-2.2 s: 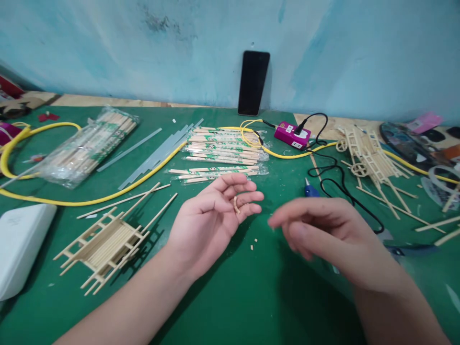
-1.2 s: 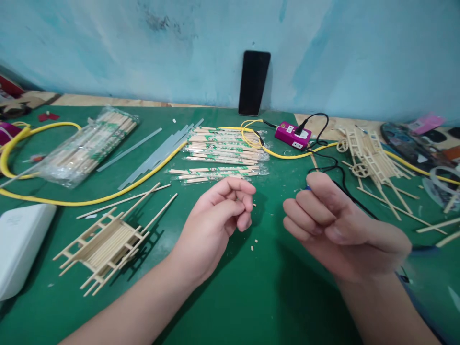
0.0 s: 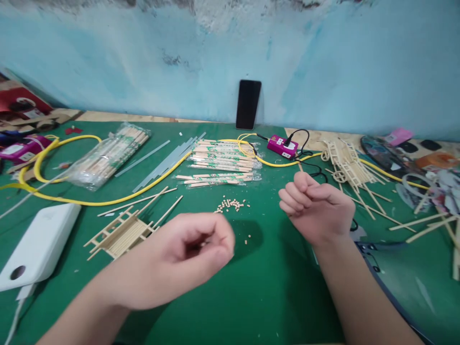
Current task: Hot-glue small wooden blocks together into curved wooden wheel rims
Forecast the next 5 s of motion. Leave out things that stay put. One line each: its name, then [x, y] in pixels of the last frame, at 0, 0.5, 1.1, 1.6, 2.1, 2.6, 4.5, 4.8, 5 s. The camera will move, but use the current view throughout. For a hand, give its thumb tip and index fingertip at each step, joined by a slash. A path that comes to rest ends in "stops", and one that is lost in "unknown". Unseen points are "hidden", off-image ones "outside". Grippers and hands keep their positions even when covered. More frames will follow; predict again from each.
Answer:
curved wooden wheel rim piece: hidden hidden hidden [257, 193] [269, 191] [273, 194] [251, 180] [263, 190] [274, 200]
blue hot glue gun: [308, 210] [308, 210] [308, 210] [308, 210] [308, 210] [308, 210] [337, 177] [340, 190] [342, 200]
right hand: [307, 191]/[310, 195] [333, 167]/[324, 183] [352, 159]/[317, 201] [257, 202]/[255, 197] [268, 187]/[267, 194] [273, 191]/[267, 179] [315, 197]/[312, 175] unknown

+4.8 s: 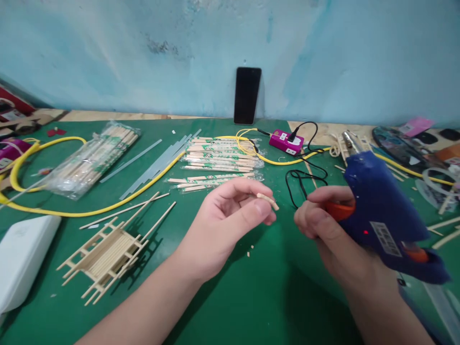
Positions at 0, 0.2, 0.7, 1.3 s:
curved wooden wheel rim piece: [269, 200] [284, 215] [288, 229] [287, 229]
blue hot glue gun: [369, 197] [374, 210] [387, 213] [391, 226]
left hand: [276, 202]/[273, 200] [292, 221]/[291, 213] [302, 243]/[304, 227] [284, 231]/[296, 235]

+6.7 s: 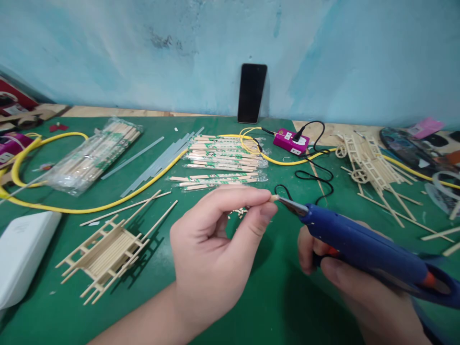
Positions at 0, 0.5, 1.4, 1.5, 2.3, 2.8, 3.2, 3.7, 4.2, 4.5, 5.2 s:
curved wooden wheel rim piece: [274, 198] [244, 180] [199, 168] [201, 168] [209, 177] [208, 176] [214, 185] [248, 216] [256, 230] stops
blue hot glue gun: hidden [370, 243] [305, 204] [305, 213] [297, 220] stops
small wooden block: hidden hidden hidden hidden hidden hidden hidden [272, 217] [265, 228] [264, 231] [263, 231]
left hand: [270, 203]/[279, 199] [242, 182]/[243, 176] [206, 169]/[200, 163] [205, 173]/[200, 168] [214, 180]/[211, 177] [215, 179]/[212, 177] [223, 185]/[218, 185] [255, 217]/[246, 222] [275, 238]/[255, 235] [274, 241]/[253, 234] [274, 258]/[253, 235]

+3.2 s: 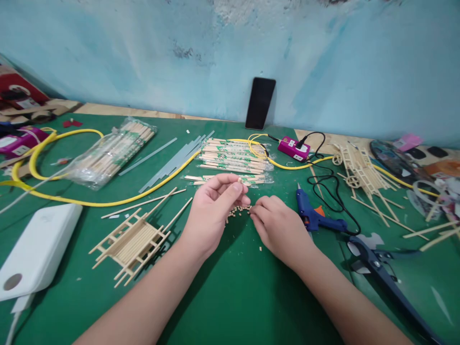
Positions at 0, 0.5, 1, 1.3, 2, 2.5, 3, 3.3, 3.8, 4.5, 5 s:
curved wooden wheel rim piece: [239, 182] [269, 208] [276, 219] stops
small wooden block: hidden [288, 209] [283, 218] stops
left hand: [248, 182]/[241, 182] [276, 208]/[267, 213] [293, 224]/[274, 223] [292, 227]/[273, 223] [291, 241]/[274, 223] stops
right hand: [254, 213]/[251, 220] [288, 206]/[284, 210] [281, 216]/[282, 218] [281, 216]/[281, 220] [278, 220]/[280, 222] [277, 220]/[280, 222] [277, 221]/[278, 219] [280, 226]/[280, 213] [280, 228]/[281, 223] stops

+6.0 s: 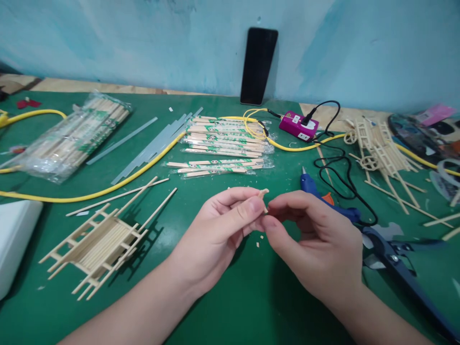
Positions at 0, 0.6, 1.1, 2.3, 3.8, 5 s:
curved wooden wheel rim piece: [262, 196] [275, 194] [270, 198] [283, 216] [242, 184] [272, 201]
left hand: [269, 196]/[265, 199] [244, 181]/[244, 203] [272, 200]/[274, 216] [294, 215]/[289, 237] [243, 176]/[255, 189] [275, 200]/[265, 220]
right hand: [264, 217]/[268, 213] [276, 209]/[278, 210] [265, 222]/[266, 229] [287, 214]/[287, 223] [415, 134]/[407, 175] [291, 203]/[289, 180]

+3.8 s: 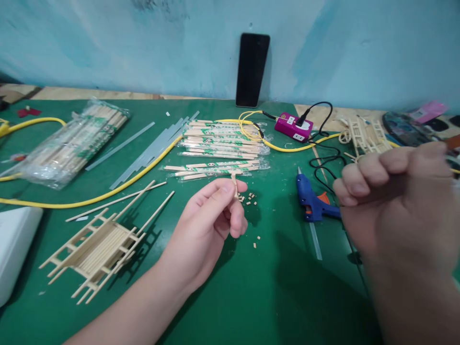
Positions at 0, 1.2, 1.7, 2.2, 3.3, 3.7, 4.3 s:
curved wooden wheel rim piece: [235, 186] [263, 202] [271, 216] [269, 220] [262, 229] stops
left hand: [236, 178]/[248, 191] [266, 201]/[258, 221] [275, 212]/[265, 229] [270, 223]/[276, 216] [271, 225]/[279, 233] [272, 230]/[279, 237] [271, 229]/[277, 236]
right hand: [396, 135]/[391, 174] [284, 203]/[279, 181] [275, 221]/[272, 211] [276, 224]/[276, 221] [271, 236]/[275, 236] [274, 236]/[279, 237] [274, 233]/[276, 234]

